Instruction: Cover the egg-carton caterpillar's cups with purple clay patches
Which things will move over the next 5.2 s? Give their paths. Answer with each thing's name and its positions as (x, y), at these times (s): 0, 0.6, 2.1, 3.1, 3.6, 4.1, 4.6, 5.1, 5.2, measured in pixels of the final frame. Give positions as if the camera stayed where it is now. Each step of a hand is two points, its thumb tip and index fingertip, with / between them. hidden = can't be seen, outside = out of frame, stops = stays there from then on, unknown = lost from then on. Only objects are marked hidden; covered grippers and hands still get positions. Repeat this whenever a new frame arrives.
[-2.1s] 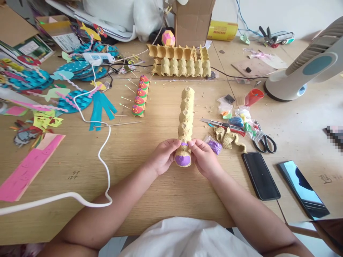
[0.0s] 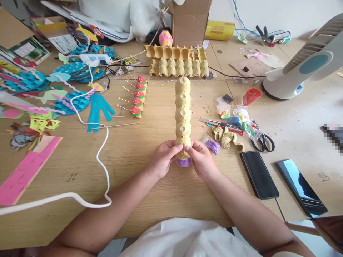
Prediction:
left hand: (183, 145)/(184, 146) (182, 144)/(182, 149) (179, 145)/(178, 151) (179, 143)/(183, 146) (178, 144)/(179, 149) (176, 141)/(184, 146) (181, 146)/(181, 148) stops
right hand: (183, 145)/(186, 149) (188, 143)/(187, 149) (187, 146)/(189, 151) (189, 144)/(188, 148) (191, 145)/(190, 150) (194, 141)/(187, 148) (186, 146)/(187, 149) stops

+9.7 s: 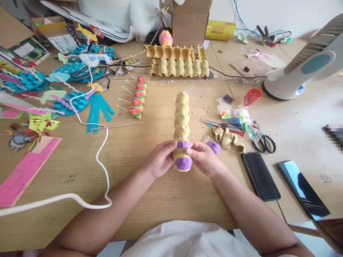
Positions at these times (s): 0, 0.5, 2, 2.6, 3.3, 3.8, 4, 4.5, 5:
yellow egg-carton strip with purple clay patches: (182, 131) (184, 129) (183, 129) (183, 128) (181, 121) (187, 123) stops
left hand: (178, 141)/(183, 145) (181, 144)/(183, 148) (180, 145)/(179, 150) (182, 148)/(179, 151) (178, 144)/(183, 149) (180, 146)/(180, 153) (180, 147)/(181, 153) (180, 145)/(184, 147) (182, 147)/(184, 149)
right hand: (186, 150)/(183, 149) (187, 144)/(191, 150) (186, 147)/(190, 151) (185, 149)/(187, 152) (187, 149)/(185, 150) (188, 149)/(188, 154) (188, 149)/(188, 154) (184, 147)/(186, 151) (186, 145)/(187, 153)

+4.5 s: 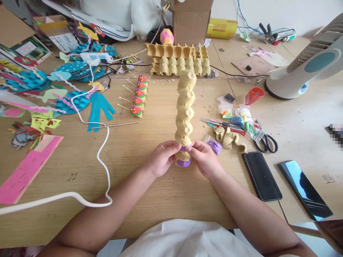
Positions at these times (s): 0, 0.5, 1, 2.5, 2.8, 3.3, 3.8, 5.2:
right hand: (185, 146)/(187, 150) (186, 144)/(188, 152) (187, 143)/(190, 152) (198, 136)/(188, 149) (189, 145)/(187, 149) (191, 146)/(188, 152) (190, 144)/(189, 150) (192, 140)/(184, 145)

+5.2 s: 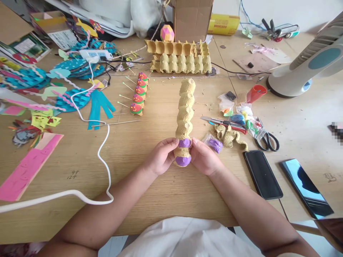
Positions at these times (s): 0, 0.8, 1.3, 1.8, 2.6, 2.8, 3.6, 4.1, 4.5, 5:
yellow egg-carton strip with purple clay patches: (185, 123) (185, 124) (188, 119) (193, 118) (191, 116) (192, 117) (190, 117) (189, 119) stops
right hand: (192, 138)/(185, 144) (185, 146)/(187, 147) (191, 144)/(187, 148) (191, 148)/(187, 147) (192, 146)/(188, 148) (192, 146)/(189, 148) (190, 146)/(188, 148) (197, 139)/(186, 145) (192, 142)/(188, 147) (194, 139)/(189, 146)

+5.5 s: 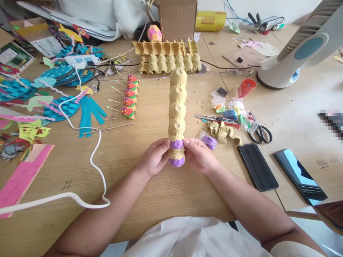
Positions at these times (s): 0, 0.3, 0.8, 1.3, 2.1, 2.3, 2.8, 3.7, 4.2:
yellow egg-carton strip with purple clay patches: (177, 119) (177, 119) (176, 122) (178, 124) (174, 123) (175, 124) (175, 127) stops
right hand: (184, 139)/(182, 147) (184, 139)/(182, 147) (180, 144)/(177, 145) (178, 147)/(179, 149) (179, 146)/(178, 145) (180, 143)/(180, 146) stops

